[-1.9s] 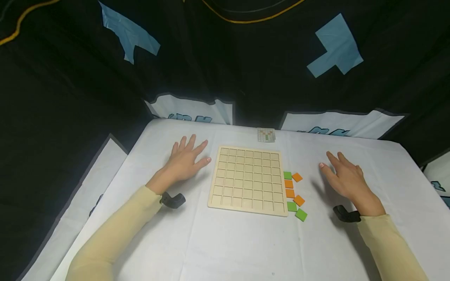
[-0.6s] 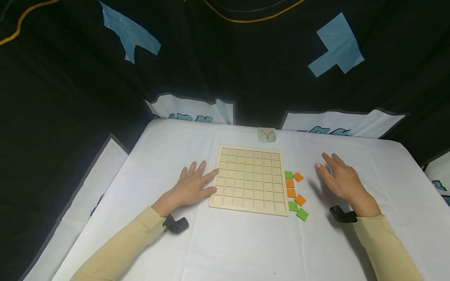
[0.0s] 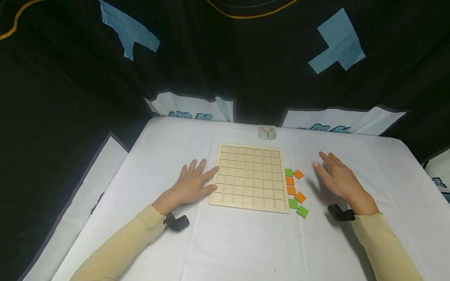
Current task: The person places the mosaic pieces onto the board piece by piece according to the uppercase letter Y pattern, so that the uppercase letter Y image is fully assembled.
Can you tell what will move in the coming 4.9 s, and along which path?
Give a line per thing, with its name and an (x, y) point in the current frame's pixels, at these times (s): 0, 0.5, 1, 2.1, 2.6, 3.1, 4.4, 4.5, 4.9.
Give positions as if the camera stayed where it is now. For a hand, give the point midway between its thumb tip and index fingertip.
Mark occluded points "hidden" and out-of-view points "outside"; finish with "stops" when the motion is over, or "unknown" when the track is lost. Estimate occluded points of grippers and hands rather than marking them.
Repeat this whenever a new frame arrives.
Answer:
right hand: (311, 157) (303, 159) (292, 162) (282, 169) (281, 171) (280, 172) stops

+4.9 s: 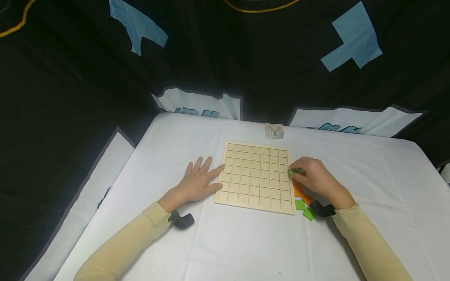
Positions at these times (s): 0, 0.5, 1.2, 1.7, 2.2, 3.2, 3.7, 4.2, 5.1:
green square mosaic tile: (292, 173) (281, 174) (266, 180) (259, 183) (255, 188) stops
right hand: (284, 172) (274, 173) (259, 180) (252, 184) (248, 188) (247, 190) (247, 190) (248, 189) (280, 178)

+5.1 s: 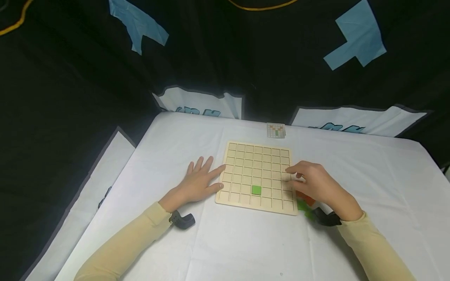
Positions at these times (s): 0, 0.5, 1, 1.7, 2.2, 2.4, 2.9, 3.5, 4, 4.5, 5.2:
green square mosaic tile: (310, 215) (310, 215) (310, 215) (311, 212) (311, 213) (312, 211) (313, 210) (313, 210) (313, 209) (313, 208) (303, 196)
right hand: (281, 178) (300, 184) (306, 196) (300, 214) (303, 215) (304, 214) (304, 213) (304, 212) (305, 211) (305, 209) (295, 197)

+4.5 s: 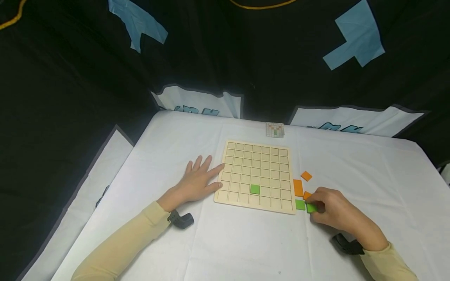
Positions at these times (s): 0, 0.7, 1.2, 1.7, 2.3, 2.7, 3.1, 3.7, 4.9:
green square mosaic tile: (311, 208) (302, 196) (285, 186) (271, 183) (263, 180) (256, 179) stops
right hand: (304, 208) (294, 196) (278, 188) (266, 183) (256, 181) (251, 179) (250, 179) stops

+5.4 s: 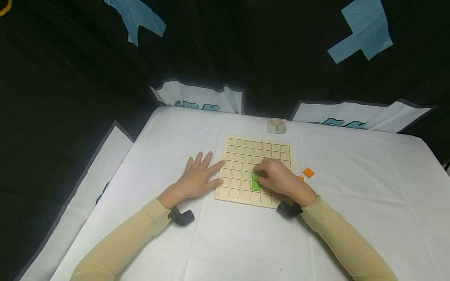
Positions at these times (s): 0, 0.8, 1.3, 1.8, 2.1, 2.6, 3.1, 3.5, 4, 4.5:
right hand: (250, 175) (252, 172) (263, 166) (282, 171) (289, 176) (296, 189) (295, 198) stops

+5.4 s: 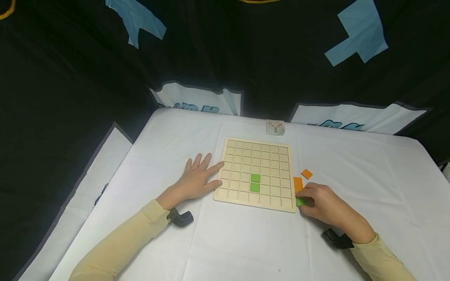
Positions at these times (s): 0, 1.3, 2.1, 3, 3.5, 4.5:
green square mosaic tile: (300, 201) (283, 179) (264, 170) (256, 168) stops
right hand: (291, 201) (276, 180) (259, 171) (251, 169) stops

